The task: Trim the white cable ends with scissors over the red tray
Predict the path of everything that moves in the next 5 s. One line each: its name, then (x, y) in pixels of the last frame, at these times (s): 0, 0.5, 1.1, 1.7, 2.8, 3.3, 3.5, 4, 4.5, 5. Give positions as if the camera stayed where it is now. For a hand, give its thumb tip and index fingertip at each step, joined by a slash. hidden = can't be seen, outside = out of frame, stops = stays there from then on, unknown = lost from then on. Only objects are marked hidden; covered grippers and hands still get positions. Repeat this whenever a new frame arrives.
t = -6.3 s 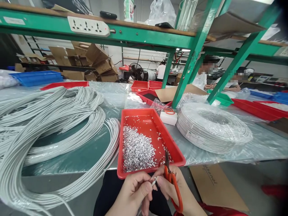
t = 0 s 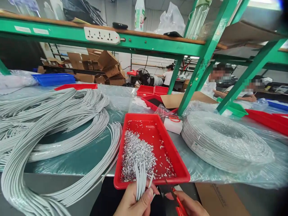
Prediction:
orange-handled scissors: hidden (174, 209) (166, 207) (166, 188) hidden hidden hidden (163, 188) (169, 199) (168, 147)
small bunch of white cables: (141, 183) (137, 195) (136, 190) (139, 194) hidden hidden hidden (134, 191) (139, 194) (141, 191)
left hand: (151, 188)/(157, 194) (154, 198)/(157, 206) (149, 196)/(150, 206) (154, 204)/(150, 213) unknown

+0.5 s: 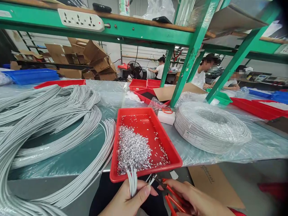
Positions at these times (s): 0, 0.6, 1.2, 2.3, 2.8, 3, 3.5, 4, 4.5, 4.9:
orange-handled scissors: (168, 192) (161, 191) (160, 175) hidden hidden hidden (157, 175) (163, 184) (162, 138) (161, 168)
small bunch of white cables: (133, 185) (132, 181) (135, 184) hidden hidden hidden (129, 182) (135, 184) (137, 181) (141, 182)
left hand: (149, 185)/(153, 191) (144, 184)/(146, 193) (149, 191)/(147, 199) unknown
right hand: (175, 213)/(161, 182) (171, 208)/(156, 189) (150, 181)/(151, 191) unknown

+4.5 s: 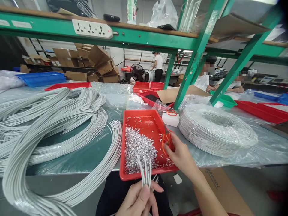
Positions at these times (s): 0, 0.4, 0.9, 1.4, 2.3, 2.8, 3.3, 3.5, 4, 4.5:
orange-handled scissors: (168, 139) (170, 167) (172, 175) (166, 188) (169, 196) (164, 170) (167, 166) (168, 170) (169, 170) (164, 180)
small bunch of white cables: (147, 179) (150, 180) (153, 179) (136, 186) (139, 189) (140, 189) (141, 183) (140, 182) (148, 195) (140, 179)
left hand: (149, 183)/(160, 189) (156, 185)/(162, 190) (157, 180)/(164, 184) (151, 179)/(151, 184) (149, 196)/(152, 202) (156, 189)/(157, 194) (156, 186)/(154, 190) (154, 185)/(153, 194) (161, 206)/(159, 206) (156, 178)/(152, 185)
right hand: (165, 144)/(164, 136) (168, 175)/(164, 153) (167, 184)/(163, 161) outside/(161, 185) (181, 207)/(168, 203) (157, 178)/(160, 190) (159, 174)/(156, 187) (156, 176)/(151, 182) (153, 166)/(153, 168) (147, 182)/(155, 183)

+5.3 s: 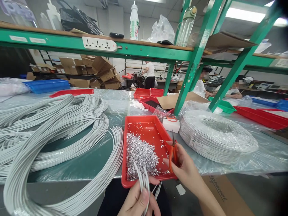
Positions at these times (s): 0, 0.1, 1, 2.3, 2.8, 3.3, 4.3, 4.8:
orange-handled scissors: (174, 154) (179, 160) (163, 192) (162, 174) (163, 175) (169, 186) (167, 180) (168, 175)
small bunch of white cables: (144, 185) (151, 188) (134, 189) (137, 187) (135, 187) (141, 184) (142, 188) (145, 184)
left hand: (150, 188)/(160, 186) (155, 190)/(165, 198) (149, 183)/(149, 188) (154, 188)/(151, 196) unknown
right hand: (165, 159)/(166, 147) (168, 167)/(168, 148) outside/(154, 182) (151, 182)/(156, 190) (152, 182)/(152, 192) (151, 193)/(153, 187) (154, 187)/(154, 194) (161, 187)/(160, 200)

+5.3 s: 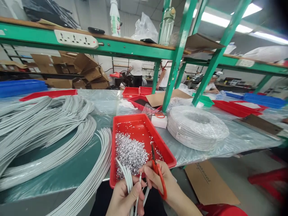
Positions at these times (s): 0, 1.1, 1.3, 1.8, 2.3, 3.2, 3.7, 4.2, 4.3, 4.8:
orange-handled scissors: (156, 166) (156, 184) (152, 164) (154, 168) (154, 185) (153, 190) (145, 164) (151, 164) (150, 164) (152, 148)
small bunch of white cables: (129, 182) (132, 185) (140, 191) (125, 181) (122, 188) (125, 191) (130, 187) (130, 183) (133, 186) (137, 191)
left hand: (142, 182)/(144, 189) (144, 192)/(146, 197) (152, 197)/(156, 202) (133, 177)/(138, 178) (138, 181)/(135, 188) (131, 193)/(132, 211) unknown
right hand: (144, 169)/(140, 179) (138, 182)/(139, 187) (146, 160)/(151, 170) (157, 185)/(147, 161) (169, 208)/(151, 190) (163, 202)/(154, 196) (144, 178)/(144, 187) (144, 174)/(146, 183) (143, 176)/(144, 186) (145, 150)/(150, 156)

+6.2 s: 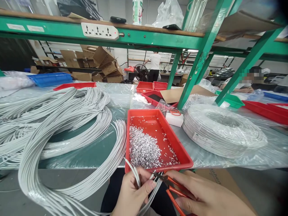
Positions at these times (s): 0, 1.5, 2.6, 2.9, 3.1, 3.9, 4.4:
orange-handled scissors: (168, 183) (161, 161) (169, 173) (165, 159) (162, 143) (166, 179) (168, 186)
small bunch of white cables: (137, 179) (144, 176) (143, 178) (150, 183) (147, 180) (140, 179) (143, 182)
right hand: (179, 200)/(164, 183) (159, 167)/(157, 180) (151, 180)/(156, 184) (154, 156)/(156, 164) (163, 144)/(162, 142) (172, 191)/(161, 177) (177, 198)/(166, 188)

